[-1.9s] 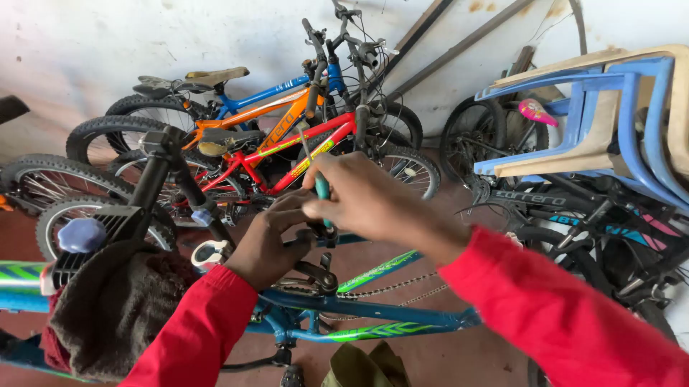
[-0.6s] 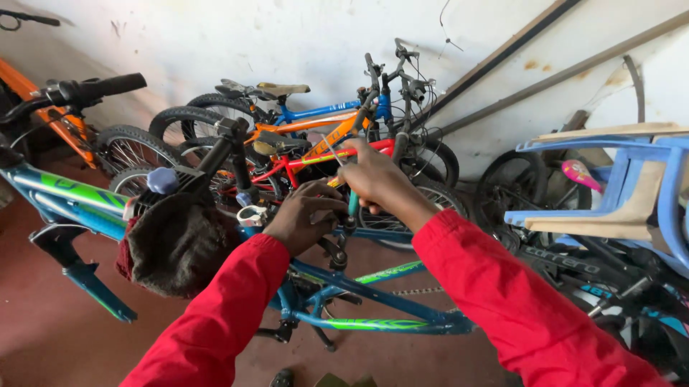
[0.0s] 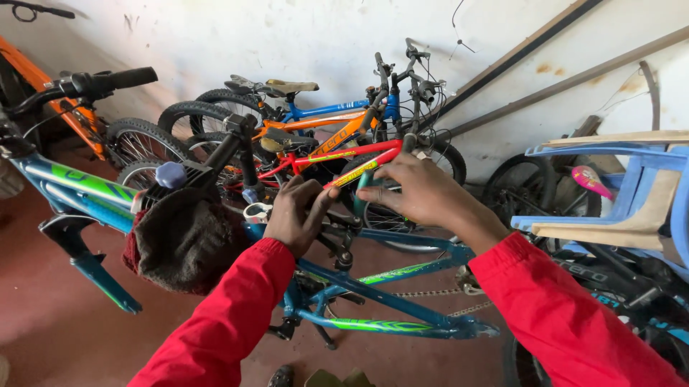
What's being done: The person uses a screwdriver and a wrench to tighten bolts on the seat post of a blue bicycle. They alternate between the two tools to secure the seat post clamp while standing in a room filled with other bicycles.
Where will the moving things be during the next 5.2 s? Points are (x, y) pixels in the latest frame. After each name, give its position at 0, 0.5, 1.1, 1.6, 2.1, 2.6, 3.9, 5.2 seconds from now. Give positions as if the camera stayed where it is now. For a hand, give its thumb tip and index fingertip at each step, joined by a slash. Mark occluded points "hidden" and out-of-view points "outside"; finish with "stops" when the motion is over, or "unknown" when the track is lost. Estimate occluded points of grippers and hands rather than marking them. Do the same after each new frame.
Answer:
teal T-handle hex wrench: (365, 183) (337, 209) (360, 189) (376, 205) (345, 184) (371, 178) (372, 184) (375, 212)
left hand: (334, 194)/(325, 209) (333, 205)/(330, 199) (329, 206)/(334, 204) (331, 202)/(331, 206) (319, 217)/(333, 202) stops
right hand: (358, 192)/(374, 179) (333, 209)/(316, 197) (341, 154)/(346, 157) (416, 231)/(410, 239) (314, 179)/(315, 179) (366, 162)/(378, 149) (383, 168)/(391, 191) (349, 191)/(338, 185)

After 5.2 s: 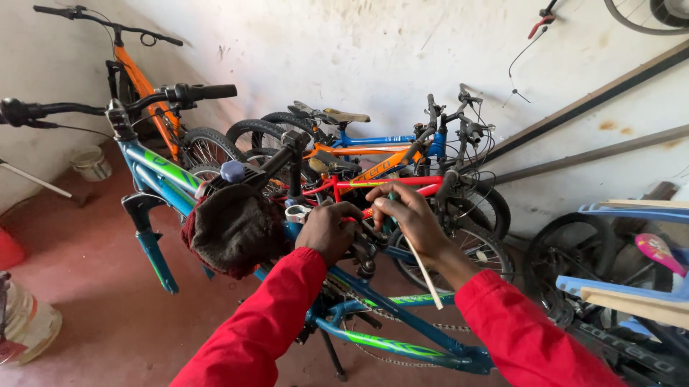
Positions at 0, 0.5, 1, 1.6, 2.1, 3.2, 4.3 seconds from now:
teal T-handle hex wrench: (398, 224) (388, 225) (384, 230) (391, 234) (385, 241) (392, 229) (348, 311)
left hand: (350, 225)/(361, 217) (349, 226)/(361, 215) (357, 225)/(366, 212) (355, 223)/(365, 213) (356, 225)/(363, 216) (342, 271)/(368, 239) (336, 253)/(337, 258)
right hand: (377, 200)/(368, 195) (372, 197)/(377, 203) (363, 233)/(369, 244) (367, 230)/(381, 253) (356, 238)/(371, 275) (371, 235)/(399, 264) (355, 297)/(336, 303)

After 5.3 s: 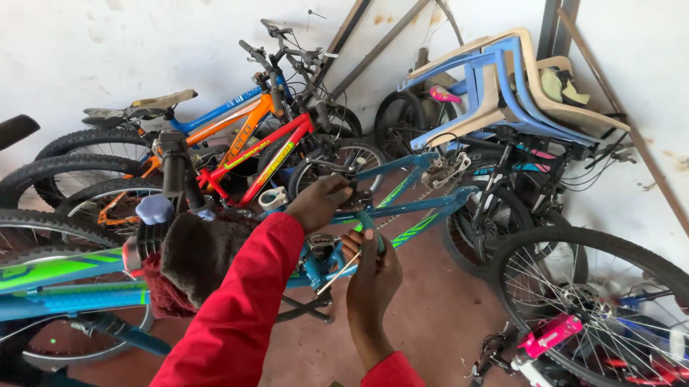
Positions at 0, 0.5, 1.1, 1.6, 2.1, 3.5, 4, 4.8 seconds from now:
teal T-handle hex wrench: (364, 239) (362, 234) (367, 235) (366, 232) (369, 230) (376, 158) (423, 180) (368, 159)
left hand: (349, 189)/(351, 192) (351, 192)/(357, 190) (351, 194)/(358, 193) (360, 194)/(364, 191) (355, 191)/(355, 194) (368, 209)/(373, 188) (364, 199)/(361, 190) (365, 190)/(366, 189)
right hand: (370, 235)/(355, 230) (357, 233)/(352, 236) (360, 222)/(345, 232) (353, 231)/(367, 241) (363, 239)/(375, 227) (362, 169)/(383, 165) (346, 158)/(380, 131) (364, 121)/(353, 161)

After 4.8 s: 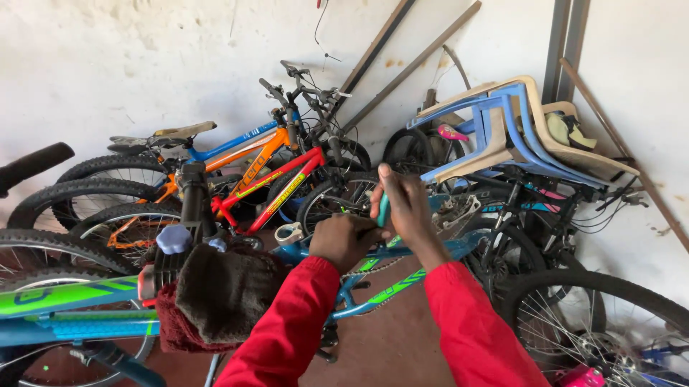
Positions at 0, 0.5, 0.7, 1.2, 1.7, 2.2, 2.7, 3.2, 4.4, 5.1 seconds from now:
teal T-handle hex wrench: (383, 204) (388, 178) (389, 168) (375, 183) (361, 197) (378, 223) (380, 222) (388, 205) (367, 196) (342, 253)
left hand: (378, 233)/(378, 231) (365, 245)/(360, 242) (361, 246)/(355, 242) (365, 246)/(358, 248) (363, 248)/(360, 250) (372, 248)/(369, 245) (374, 243)/(376, 232) (376, 247)/(378, 227) (380, 252)/(376, 230) (367, 251)/(362, 238)
right hand: (381, 168)/(368, 205) (369, 175)/(363, 185) (369, 178)/(369, 179) (381, 180)/(374, 178) (376, 180)/(366, 184) (375, 177)/(360, 184) (364, 209)/(399, 228) (379, 202)/(408, 208) (373, 191)/(356, 190) (325, 220)/(356, 239)

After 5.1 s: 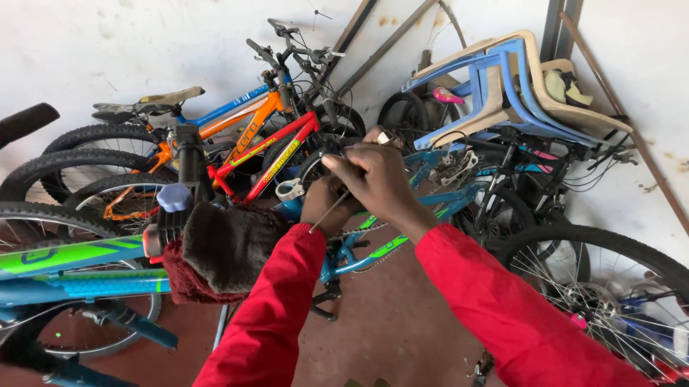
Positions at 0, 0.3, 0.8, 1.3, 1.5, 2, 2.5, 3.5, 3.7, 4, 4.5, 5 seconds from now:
teal T-handle hex wrench: (342, 198) (380, 166) (398, 150) (380, 144) (380, 173) (376, 186) (404, 152) (378, 156) (348, 158) (385, 164) (396, 146) (382, 161)
left hand: (366, 201)/(361, 189) (373, 197)/(370, 180) (372, 197)/(370, 178) (374, 197)/(374, 179) (374, 199)/(372, 179) (372, 195)/(370, 176) (377, 199)/(377, 178) (379, 199)/(381, 179) (378, 199)/(374, 181) (371, 199)/(374, 180) (378, 198)/(379, 178) (376, 199)/(379, 180)
right hand: (325, 165)/(356, 184) (366, 174)/(386, 142) (441, 156)/(439, 155) (362, 97)/(376, 129) (366, 142)/(379, 149) (381, 184)/(376, 200) (467, 183)/(469, 179) (359, 133)/(379, 156) (360, 155)/(345, 164) (358, 217)/(378, 206) (440, 130)/(433, 148) (366, 145)/(375, 137)

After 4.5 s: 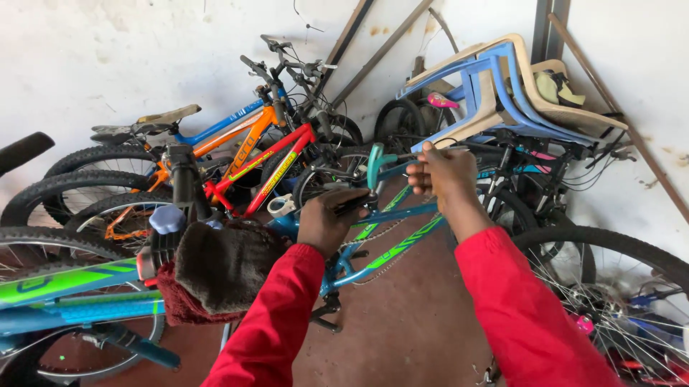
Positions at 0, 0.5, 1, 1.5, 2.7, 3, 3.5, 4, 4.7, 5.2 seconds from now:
teal T-handle hex wrench: (385, 159) (373, 174) (371, 178) (374, 158) (371, 165) (396, 165) (395, 162) (417, 165) (426, 253) (481, 226)
left hand: (368, 212)/(368, 192) (366, 213)/(369, 194) (361, 218)/(363, 196) (365, 213)/(365, 194) (359, 202)/(363, 189) (382, 170)/(382, 154) (381, 185)/(381, 171) (362, 212)/(375, 189) (338, 199)/(354, 176) (369, 194)/(376, 180)
right hand: (427, 141)/(422, 159) (356, 158)/(364, 150) (343, 227)/(351, 226) (396, 136)/(389, 141) (361, 201)/(359, 198) (428, 165)/(408, 158) (387, 182)/(394, 165) (430, 159)/(419, 158) (438, 240)/(419, 247) (486, 206)/(476, 222)

